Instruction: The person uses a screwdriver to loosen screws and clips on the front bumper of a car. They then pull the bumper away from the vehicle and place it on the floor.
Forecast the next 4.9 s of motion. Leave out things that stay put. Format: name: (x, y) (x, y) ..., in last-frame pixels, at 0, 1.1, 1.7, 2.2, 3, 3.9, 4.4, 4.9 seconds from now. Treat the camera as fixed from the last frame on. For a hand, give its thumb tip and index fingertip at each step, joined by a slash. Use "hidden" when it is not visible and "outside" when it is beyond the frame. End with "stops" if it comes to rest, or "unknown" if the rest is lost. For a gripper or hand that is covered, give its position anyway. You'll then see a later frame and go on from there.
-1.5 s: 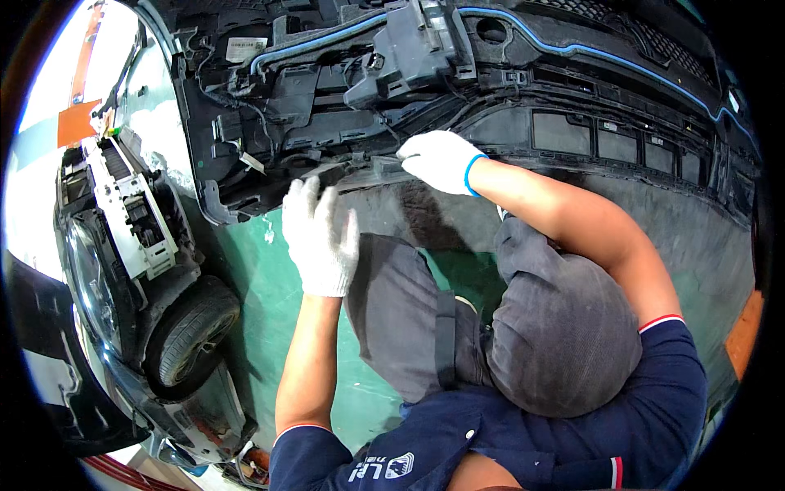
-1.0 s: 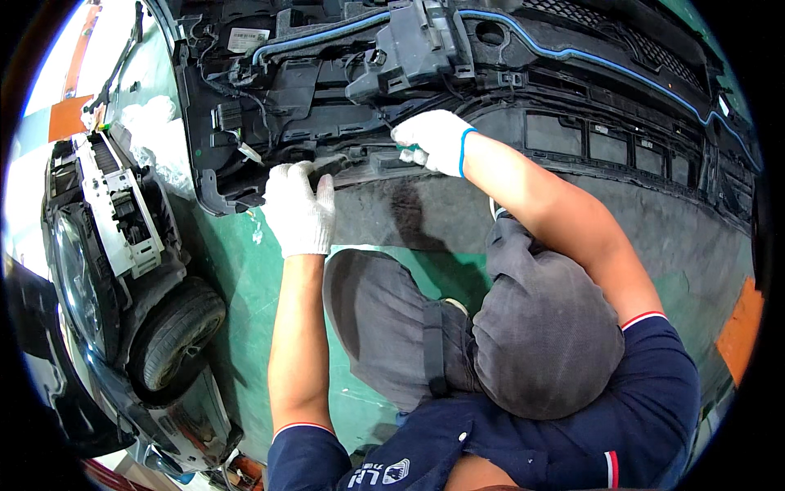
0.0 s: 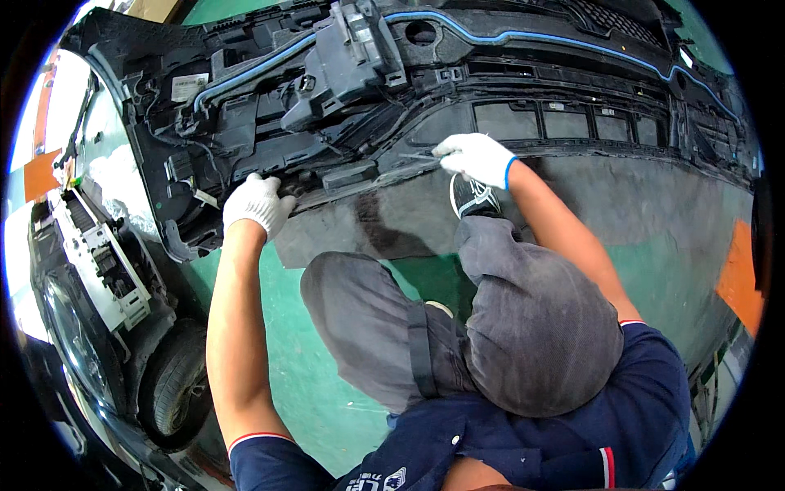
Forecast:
green-handled screwdriver: (437, 158) (250, 198) (248, 181) (240, 190) (350, 165) (345, 172) (349, 177) (344, 174)
long black plastic trim strip: (331, 187) (282, 211) (286, 198) (307, 200) (318, 193) (309, 205) (315, 203) (313, 199)
left hand: (292, 199)/(272, 190) (237, 223)/(249, 221) (233, 218)/(233, 224) (264, 216)/(234, 209) (272, 217)/(252, 212) (277, 210)/(256, 208) stops
right hand: (446, 166)/(438, 157) (274, 211)/(259, 199) (270, 202)/(262, 195) (279, 216)/(257, 200) (372, 171)/(355, 166) (356, 177)/(355, 173) stops

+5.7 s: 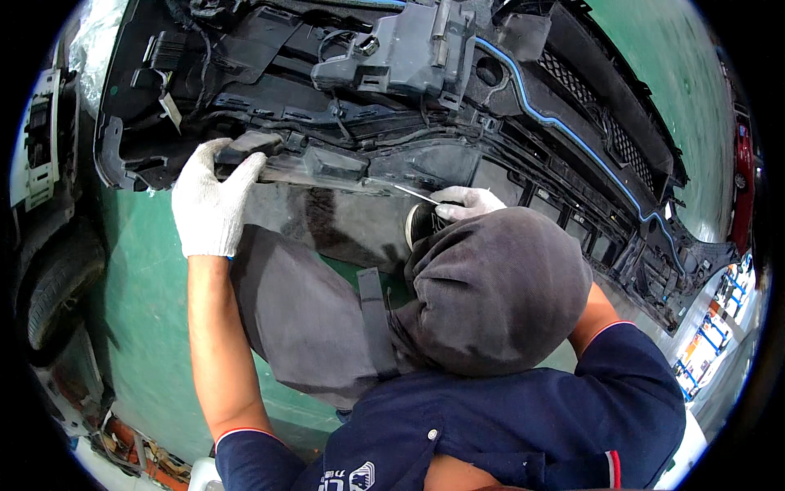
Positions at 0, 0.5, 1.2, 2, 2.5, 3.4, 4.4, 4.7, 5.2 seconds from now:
green-handled screwdriver: (433, 201) (425, 200) (419, 205) (418, 197) (422, 190) (419, 212) (385, 228) (383, 216) (377, 218)
long black plastic trim strip: (313, 167) (311, 166) (308, 169) (317, 165) (318, 157) (323, 159) (318, 154) stops
left hand: (257, 155)/(223, 143) (258, 161)/(226, 152) (265, 159)/(231, 150) (272, 155)/(232, 129) (288, 141)/(261, 124) (291, 132)/(245, 132) (291, 135)/(242, 140) (291, 138)/(245, 141) (292, 140)/(249, 130)
right hand: (443, 210)/(435, 204) (431, 206)/(427, 202) (454, 280)/(441, 243) (427, 204)/(422, 206) (423, 204)/(426, 196) (422, 221)/(425, 216) (383, 198)/(372, 210) (385, 170)/(373, 179) (382, 177)/(369, 190)

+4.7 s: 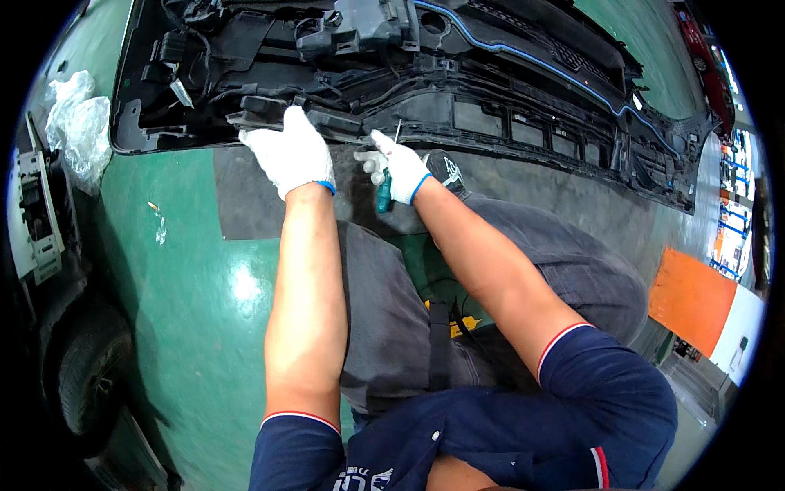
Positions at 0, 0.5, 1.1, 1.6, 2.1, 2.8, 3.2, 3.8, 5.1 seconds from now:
green-handled screwdriver: (388, 174) (383, 179) (386, 177) (406, 185) (391, 150) (377, 145) (378, 154) (424, 125) (407, 148)
long black plastic trim strip: (316, 125) (318, 124) (320, 123) (320, 122) (323, 122) (332, 123) (326, 122) (325, 119) (332, 121)
left hand: (290, 106)/(246, 132) (292, 104)/(248, 118) (308, 108)/(262, 103) (306, 101)/(279, 88) (300, 93)/(271, 86) (317, 89)/(293, 79) (314, 92)/(295, 84) (305, 85)/(304, 81) (296, 80)/(293, 80)
right hand: (376, 131)/(367, 146) (376, 138)/(367, 158) (374, 136)/(366, 149) (389, 142)/(374, 163) (385, 151)/(395, 164) (383, 156)/(389, 156) (371, 157)/(371, 172) (422, 142)/(421, 150) (407, 157)/(406, 146)

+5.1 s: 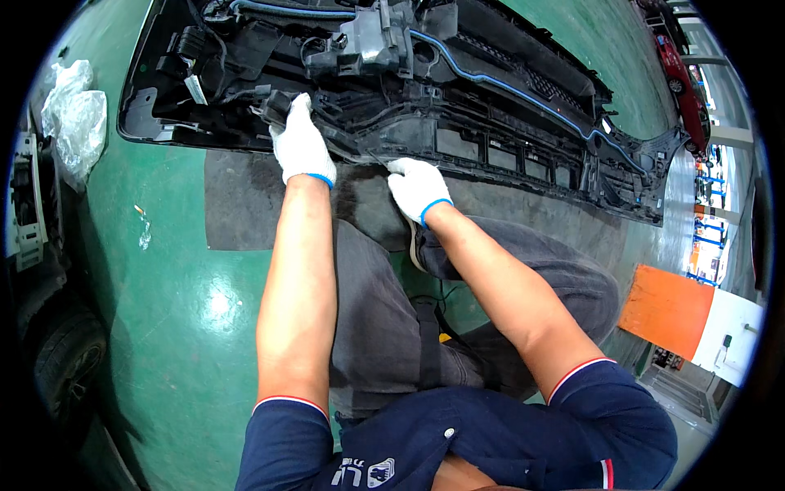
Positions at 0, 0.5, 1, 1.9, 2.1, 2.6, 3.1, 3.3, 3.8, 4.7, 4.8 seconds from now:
green-handled screwdriver: (392, 168) (382, 154) (449, 130) (458, 189) (473, 187) (489, 197) (488, 193) (492, 189) (496, 183) (492, 171) (490, 170)
long black plastic trim strip: (329, 137) (329, 133) (334, 129) (337, 137) (333, 136) (330, 126) (331, 125) (331, 125) (330, 126) (337, 112) (336, 112)
left hand: (300, 95)/(295, 95) (307, 98)/(304, 94) (328, 107)/(293, 93) (335, 152)/(321, 129) (327, 143)/(299, 112) (316, 109)/(279, 98) (316, 102)/(279, 97) (315, 102)/(280, 95) (312, 98)/(274, 98) (319, 88)/(316, 97) (319, 88)/(311, 98)
right hand: (392, 176)/(391, 166) (383, 160)/(381, 156) (450, 146)/(441, 140) (466, 197)/(462, 186) (477, 199)/(476, 187) (492, 204)/(488, 197) (495, 202)/(491, 193) (499, 199)/(494, 190) (504, 192)/(498, 184) (502, 184)/(498, 179) (503, 182)/(497, 178)

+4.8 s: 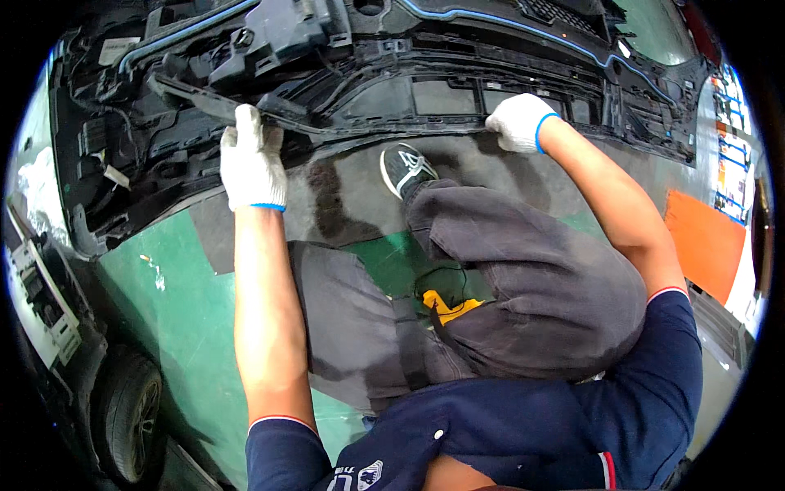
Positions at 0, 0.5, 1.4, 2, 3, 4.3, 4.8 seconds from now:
green-handled screwdriver: (489, 124) (493, 124) (405, 132) (322, 102) (319, 80) hidden hidden
long black plastic trim strip: (277, 118) (278, 109) (276, 109) (276, 98) (273, 76) (356, 92) (356, 92)
black car front bumper: (370, 61) (370, 61) (370, 61) (370, 61) (370, 61) (396, 104) (392, 105)
left hand: (242, 106)/(247, 111) (237, 96)/(233, 108) (227, 97)/(229, 107) (242, 93)/(243, 94) (270, 89)/(267, 87) (354, 120)/(401, 108) (328, 118)/(363, 100)
right hand: (507, 138)/(500, 132) (509, 131)/(499, 122) (419, 142)/(404, 124) (311, 133)/(318, 94) (302, 109)/(318, 76) (305, 71)/(337, 54) (299, 77)/(322, 59)

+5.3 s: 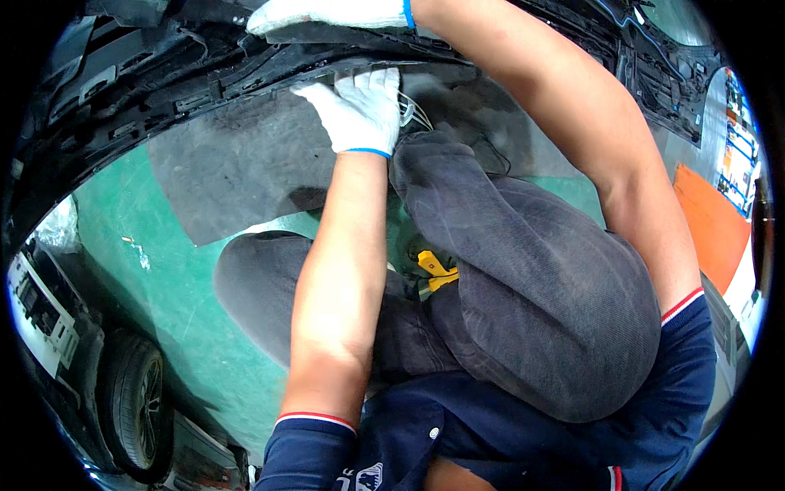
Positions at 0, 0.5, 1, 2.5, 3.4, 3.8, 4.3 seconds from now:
long black plastic trim strip: (331, 34) (329, 28) (326, 22) (339, 18) (378, 1) outside outside
black car front bumper: (380, 52) (377, 45) (378, 40) (382, 42) (357, 37) (352, 14) (354, 2)
left hand: (294, 88)/(345, 63) (340, 54)/(345, 49) (338, 54)/(343, 49) (357, 61)/(354, 58) (354, 57)/(354, 54) (362, 61)/(358, 59) (365, 65)/(357, 60)
right hand: (260, 21)/outside (264, 12)/outside (264, 6)/outside outside outside outside outside

